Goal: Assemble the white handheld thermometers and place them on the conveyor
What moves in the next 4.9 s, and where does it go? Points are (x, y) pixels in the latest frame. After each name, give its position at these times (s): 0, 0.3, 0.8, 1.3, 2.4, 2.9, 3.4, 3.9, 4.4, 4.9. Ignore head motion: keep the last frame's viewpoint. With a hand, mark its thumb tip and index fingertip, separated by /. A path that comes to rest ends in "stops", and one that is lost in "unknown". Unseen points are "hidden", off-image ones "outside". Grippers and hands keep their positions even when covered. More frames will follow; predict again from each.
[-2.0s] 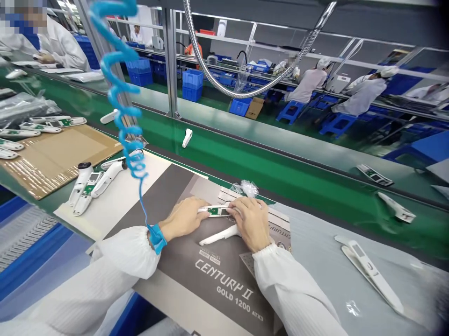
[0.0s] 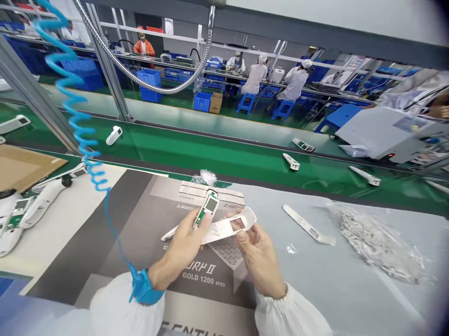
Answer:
white thermometer body: (205, 213) (217, 226) (216, 237) (170, 216) (117, 139) stops
white thermometer body: (171, 233) (171, 233) (171, 233) hidden (188, 236) (180, 220) (173, 210) (167, 219) (231, 216) (227, 227)
white thermometer cover: (228, 227) (221, 231) (218, 242) (174, 222) (117, 139) stops
white thermometer cover: (307, 226) (307, 226) (307, 226) (307, 226) (307, 226) (307, 226) (307, 226) (290, 209) (270, 228) (234, 238)
left hand: (212, 216)/(213, 216) (215, 233)/(219, 218) (215, 250)/(208, 243) (202, 232)/(207, 215) (188, 243)/(186, 240) (173, 226)/(178, 228) (172, 213)/(173, 225) (171, 216)/(175, 228) (214, 222)/(219, 209) (222, 236)/(226, 223)
right hand: (239, 227)/(236, 207) (228, 229)/(228, 212) (241, 211)/(227, 222) (222, 216)/(209, 213) (202, 230)/(202, 231) (200, 221)/(198, 218) (205, 188)/(205, 192) (281, 210)/(284, 205) (289, 237)/(291, 224) (243, 233)/(239, 218)

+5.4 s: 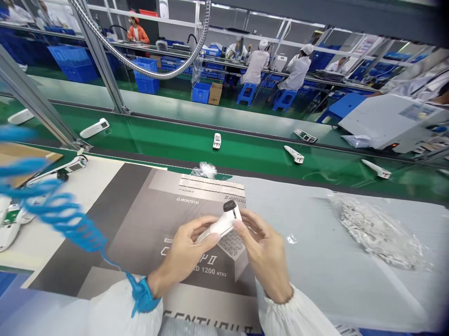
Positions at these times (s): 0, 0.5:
white thermometer cover: (224, 230) (224, 239)
left hand: (219, 232)/(223, 220) (221, 249)/(212, 237)
right hand: (235, 221)/(236, 211) (249, 207)/(229, 219)

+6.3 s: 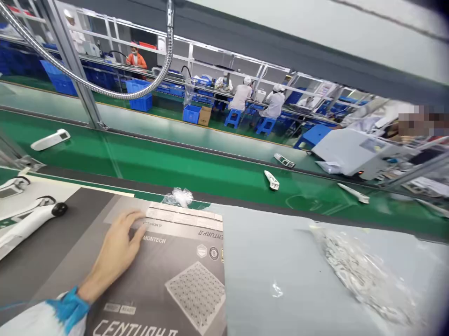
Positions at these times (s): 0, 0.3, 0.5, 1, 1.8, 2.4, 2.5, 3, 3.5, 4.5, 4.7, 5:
white thermometer body: (272, 180) (272, 180) (272, 180) (248, 199) (162, 266) (87, 267) (87, 269) (106, 290) (114, 298) (184, 318) (179, 316) (184, 315)
stack of white thermometer covers: hidden (274, 246) (265, 250) stops
white thermometer cover: hidden hidden hidden hidden hidden hidden hidden hidden (243, 234) (178, 335) (174, 333) (179, 330)
left hand: (148, 222)/(148, 215) (156, 204)/(156, 199) (153, 205)/(153, 201) (153, 204)/(154, 201) (141, 283)/(146, 291) (79, 280)/(86, 280) (77, 286)/(84, 284) (98, 305)/(105, 301) (100, 324)/(109, 314) outside/(183, 314) outside/(176, 316) outside/(183, 308)

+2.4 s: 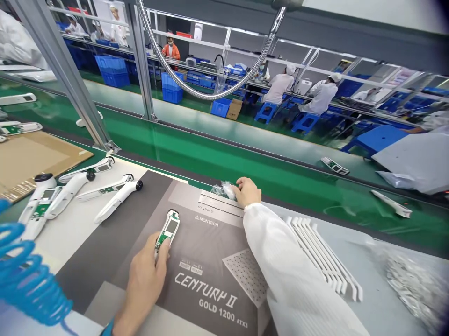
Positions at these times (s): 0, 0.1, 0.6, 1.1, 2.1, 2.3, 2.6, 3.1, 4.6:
white thermometer body: (166, 233) (166, 235) (185, 257) (196, 265) (249, 297) (248, 296) (252, 296) (242, 294) (145, 156)
white thermometer body: (118, 201) (118, 201) (118, 201) (118, 201) (118, 201) (118, 201) (118, 201) (118, 201) (128, 195)
white thermometer cover: hidden hidden hidden (292, 237) (259, 314) (259, 314) (259, 312) (249, 310) (145, 156)
left hand: (169, 242)/(168, 242) (168, 246)/(167, 245) (187, 263)/(184, 262) (208, 276)/(204, 271) (242, 304)/(250, 288) (238, 302)/(245, 288) (238, 301)/(248, 283) (234, 301)/(221, 285) (133, 204)/(127, 207)
right hand: (237, 186)/(237, 186) (248, 189)/(247, 190) (315, 257)/(313, 256) (299, 237)/(298, 235) (258, 309)/(261, 282) (258, 308)/(260, 281) (260, 306)/(262, 281) (266, 270)/(245, 275) (232, 271)/(232, 264)

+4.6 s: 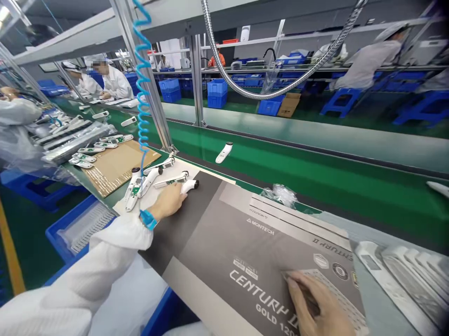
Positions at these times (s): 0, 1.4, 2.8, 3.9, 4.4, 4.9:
white thermometer body: (185, 188) (244, 246) (294, 272) (242, 204) (230, 153) (199, 141)
white thermometer body: (170, 181) (170, 181) (170, 181) (170, 181) (170, 181) (190, 188)
white thermometer cover: (387, 285) (387, 285) (288, 274) (241, 204) (230, 153) (199, 141)
left hand: (190, 195)/(185, 197) (234, 240)/(234, 245) (281, 283)/(286, 265) (246, 211)/(242, 206) (227, 172)/(224, 166) (190, 193)/(190, 201)
right hand: (289, 282)/(288, 277) (290, 200)/(291, 199) (301, 270)/(298, 249) (298, 275)/(296, 266) unknown

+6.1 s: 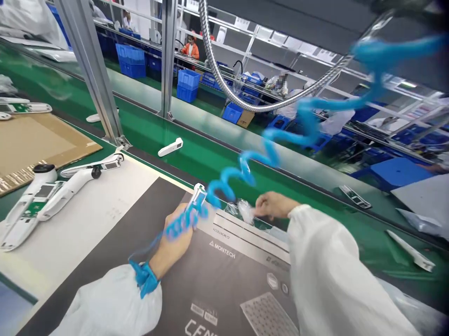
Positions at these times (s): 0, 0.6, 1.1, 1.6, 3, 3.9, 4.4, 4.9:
white thermometer body: (196, 199) (204, 206) (210, 211) (231, 250) outside outside (238, 255) (204, 173)
white thermometer body: hidden (154, 179) (141, 212) (141, 212) (141, 212) (141, 212) (148, 220) (156, 230)
white thermometer cover: hidden hidden hidden outside outside outside (239, 259) (204, 173)
right hand: (249, 205)/(255, 202) (169, 189)/(157, 177) (275, 244)/(270, 245) outside (314, 306)/(304, 333) (282, 301)/(251, 281) unknown

